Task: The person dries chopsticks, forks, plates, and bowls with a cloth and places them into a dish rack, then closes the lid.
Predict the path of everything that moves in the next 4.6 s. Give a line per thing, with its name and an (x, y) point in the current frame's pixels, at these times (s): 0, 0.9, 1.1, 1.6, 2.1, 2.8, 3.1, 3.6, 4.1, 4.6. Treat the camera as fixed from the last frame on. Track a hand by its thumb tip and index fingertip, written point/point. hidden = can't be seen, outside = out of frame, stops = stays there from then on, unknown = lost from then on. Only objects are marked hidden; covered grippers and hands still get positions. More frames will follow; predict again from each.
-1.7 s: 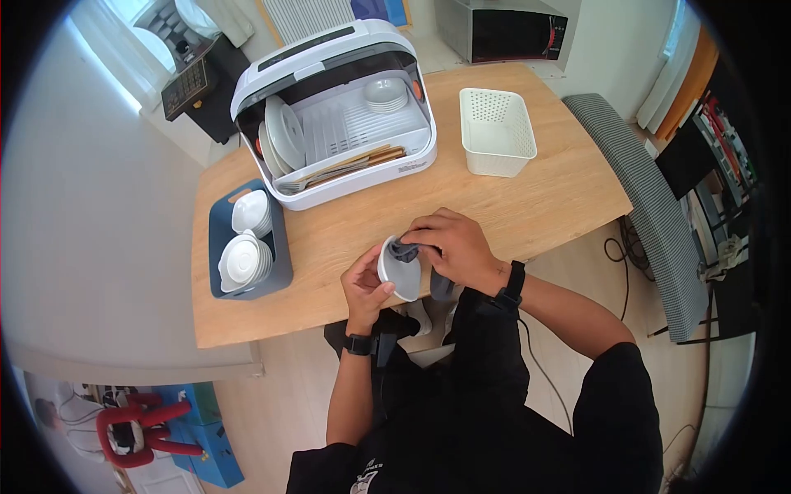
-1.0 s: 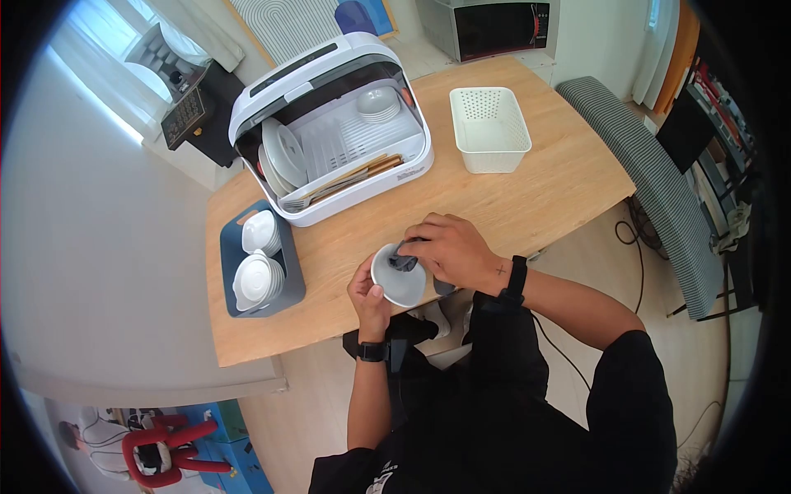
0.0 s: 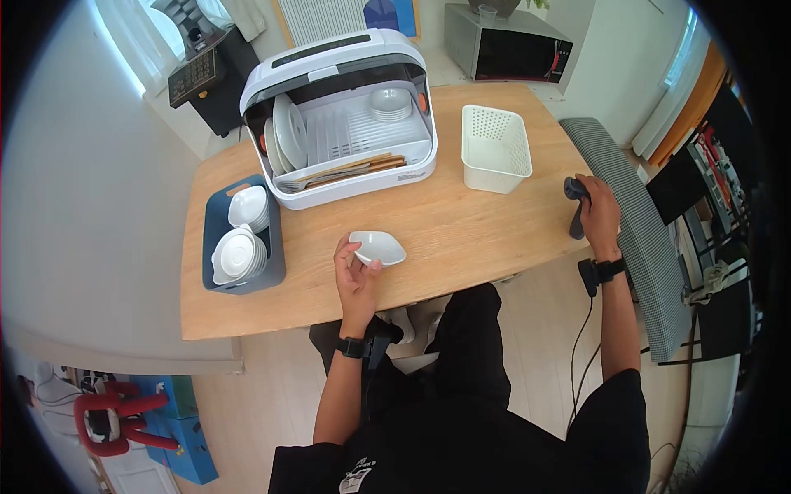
gray drying cloth: (576, 203) (566, 206) (567, 206) (567, 204) (567, 204) (567, 202) (567, 203) (567, 207) (558, 208) (557, 207)
small white squarish bowl: (377, 248) (407, 231) (411, 216) (392, 103) stops
left hand: (375, 261)/(356, 242) (394, 256)/(401, 242) (397, 232)/(405, 223) (379, 117)/(383, 110) (386, 108)/(388, 104) (408, 115)/(377, 105) (408, 115)/(374, 101) (409, 109)/(368, 88) (255, 241)/(241, 218) (254, 220)/(242, 207)
right hand: (583, 199)/(577, 178) (557, 210)/(553, 194) stops

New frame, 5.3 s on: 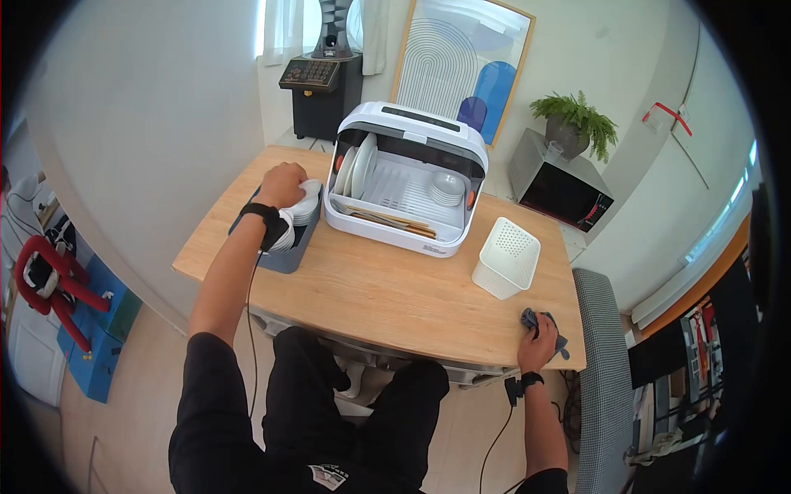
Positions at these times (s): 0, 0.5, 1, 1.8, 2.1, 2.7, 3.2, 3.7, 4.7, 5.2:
gray drying cloth: (541, 327) (541, 326) (537, 324) (526, 319) (463, 317) (384, 294) (396, 323) (421, 305) (390, 339) (374, 369)
small white squarish bowl: (308, 191) (370, 263) (359, 294) (374, 287) (383, 300) (376, 302) (379, 305) (371, 292) (350, 340) (355, 334)
left hand: (299, 191)/(301, 185) (367, 267)/(366, 261) (346, 316)/(349, 310) (379, 310)/(363, 267) (386, 321)/(367, 273) (384, 331)/(371, 273) (386, 333)/(376, 277) (380, 317)/(361, 280) (330, 343)/(359, 320) (327, 337)/(361, 320)
right hand: (536, 328)/(539, 314) (535, 330)/(539, 313) (533, 327)/(537, 312) (524, 327)/(529, 308) (467, 319)/(466, 300) (392, 298)/(378, 286) (393, 316)/(382, 299) (424, 301)/(416, 283) (402, 348)/(395, 335) (381, 378)/(374, 366)

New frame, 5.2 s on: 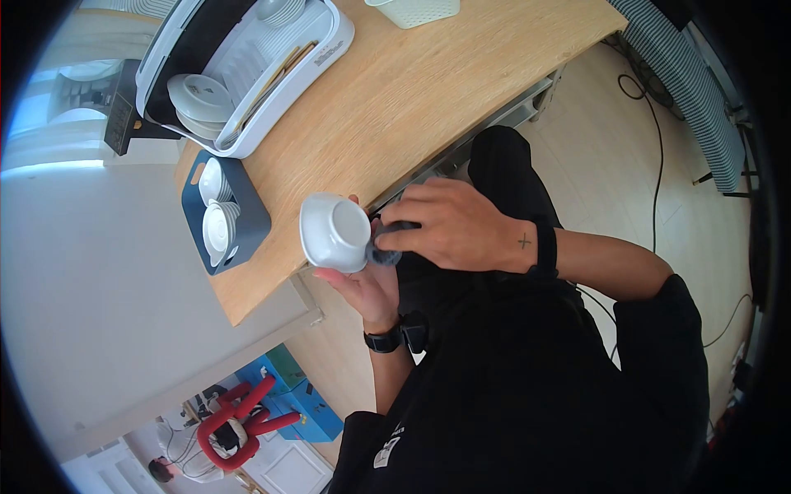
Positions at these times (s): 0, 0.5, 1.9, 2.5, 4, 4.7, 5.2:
gray drying cloth: (391, 243) (378, 246) outside outside outside outside outside
small white squarish bowl: (335, 232) (356, 226) (226, 272) (257, 91) outside (268, 3) (273, 2)
left hand: (309, 275)/(331, 206) (343, 268)/(350, 212) (223, 307)/(251, 214) (288, 113)/(241, 89) (296, 7)/outside (269, 13)/(252, 25) (268, 7)/(262, 22)
right hand: (409, 242)/(386, 241) (404, 248)/(380, 240) (549, 10)/outside (544, 9)/outside stops

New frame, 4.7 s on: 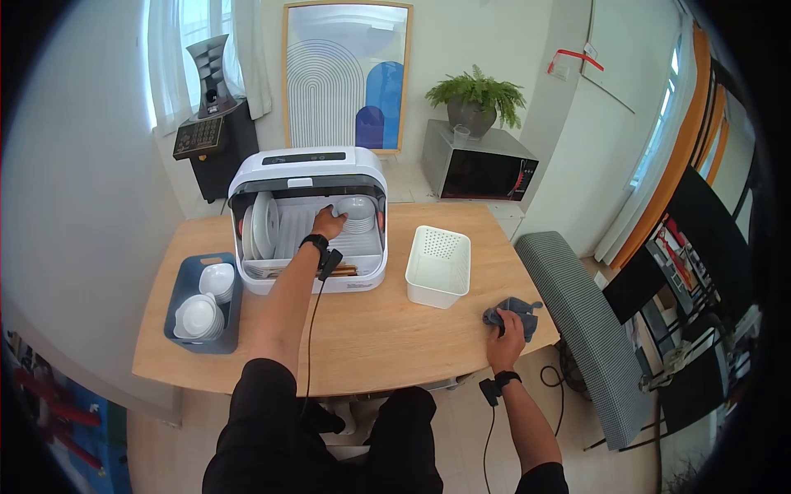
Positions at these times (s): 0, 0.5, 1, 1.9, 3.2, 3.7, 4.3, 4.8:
gray drying cloth: (513, 316) (511, 316) (510, 317) (507, 318) (507, 317) (506, 317) (498, 317) (331, 349)
small white squarish bowl: (216, 279) (216, 279) (216, 279) (216, 279) (252, 286) (306, 345) (307, 350) (310, 351)
left hand: (348, 214)/(330, 206) (351, 209)/(336, 209) (349, 202)/(331, 213) (222, 290)/(214, 281) (249, 305)/(245, 294) (304, 361)/(299, 350) stops
right hand: (497, 328)/(501, 312) (498, 327)/(501, 310) (498, 327)/(501, 310) (496, 326)/(498, 310) (498, 326)/(498, 309) (496, 325)/(497, 308) (491, 324)/(494, 307) (349, 359)/(331, 348)

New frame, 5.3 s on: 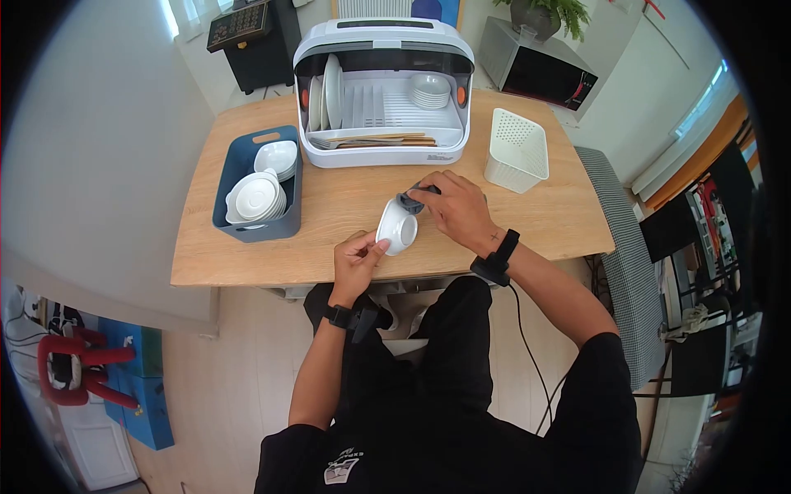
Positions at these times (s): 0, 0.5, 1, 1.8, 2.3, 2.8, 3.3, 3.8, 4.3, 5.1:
gray drying cloth: (417, 199) (450, 213) (406, 241) (438, 227) (429, 245) (422, 272) (420, 263) (423, 274) (430, 258) (437, 267)
small white squarish bowl: (397, 227) (382, 223) (384, 226) (388, 235) (393, 254) (404, 273) (414, 273) (413, 262) (428, 271) (428, 267)
left hand: (386, 241)/(386, 231) (372, 233)/(376, 227) (378, 237)/(382, 240) (349, 239)/(368, 246) (361, 241)/(383, 246) (367, 240)/(401, 242) (380, 243)/(414, 244) (393, 247)/(402, 233) (410, 252)/(419, 237) (417, 253)/(418, 235)
right hand: (434, 205)/(412, 195) (432, 227)/(416, 221) (422, 242)/(404, 236) (454, 232)/(441, 221) (445, 253)/(431, 236) (430, 275)/(416, 266) (436, 269)/(419, 260) (439, 278)/(423, 269) (445, 266)/(432, 257) (447, 272)/(435, 263)

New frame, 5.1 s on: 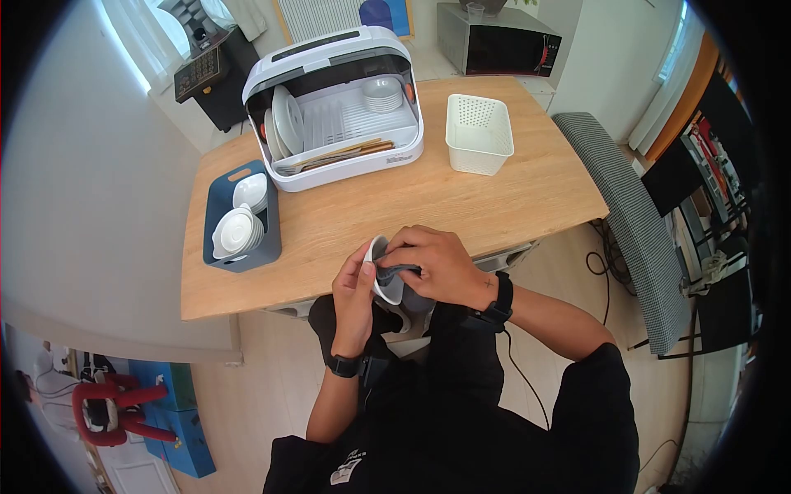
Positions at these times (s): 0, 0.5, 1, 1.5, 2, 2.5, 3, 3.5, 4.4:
gray drying cloth: (391, 269) (411, 268) (438, 231) (511, 199) (545, 182) stops
small white squarish bowl: (384, 270) (397, 255) (432, 240) (382, 228) (368, 225) (375, 156) (374, 90) stops
left hand: (369, 259)/(374, 241) (391, 250)/(384, 230) (428, 236)/(418, 215) (360, 221)/(374, 211) (343, 215)/(351, 210) (347, 145)/(356, 145) (356, 92)/(356, 91) (360, 87)/(359, 87) (366, 91)/(364, 99)
right hand: (403, 273)/(387, 266) (427, 266)/(412, 259) (453, 239)/(439, 226) (526, 194)/(521, 173) (539, 195)/(538, 177) (525, 197)/(524, 182) stops

